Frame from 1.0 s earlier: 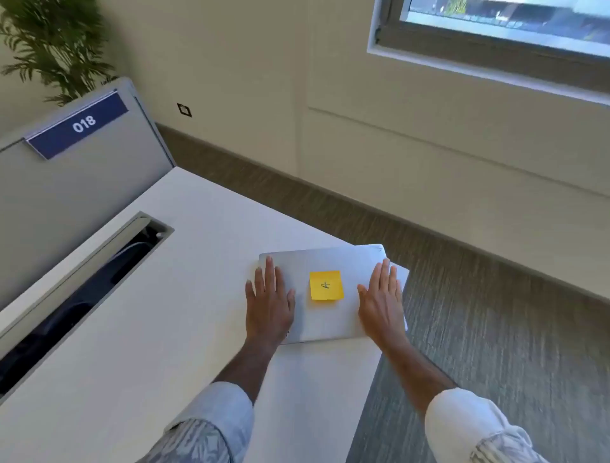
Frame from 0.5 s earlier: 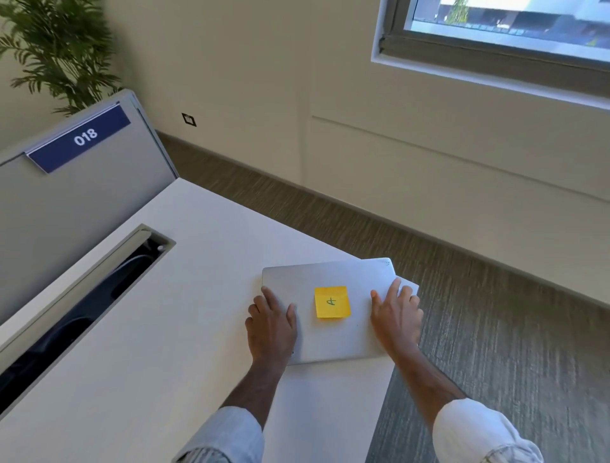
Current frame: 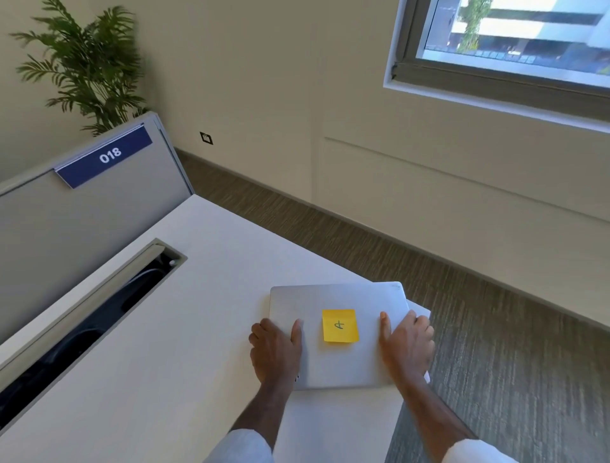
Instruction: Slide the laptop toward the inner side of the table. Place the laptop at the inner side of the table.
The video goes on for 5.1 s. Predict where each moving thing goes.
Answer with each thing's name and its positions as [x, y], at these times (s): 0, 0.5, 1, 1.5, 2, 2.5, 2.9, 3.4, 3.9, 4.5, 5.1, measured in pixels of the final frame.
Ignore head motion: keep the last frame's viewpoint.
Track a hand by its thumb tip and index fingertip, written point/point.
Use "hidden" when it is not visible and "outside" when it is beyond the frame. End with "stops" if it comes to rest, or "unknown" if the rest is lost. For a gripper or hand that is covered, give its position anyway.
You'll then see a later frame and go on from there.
silver laptop with yellow sticky note: [343, 333] [323, 338] [240, 364] [144, 440] outside outside outside outside outside outside outside
left hand: [301, 325]/[274, 336] [278, 322]/[249, 337] [181, 362]/[155, 386] [57, 451]/outside outside outside outside outside outside outside outside
right hand: [385, 319]/[406, 331] [369, 313]/[389, 321] [287, 322]/[311, 326] [199, 386]/[230, 387] outside/[158, 460] outside outside outside outside outside outside

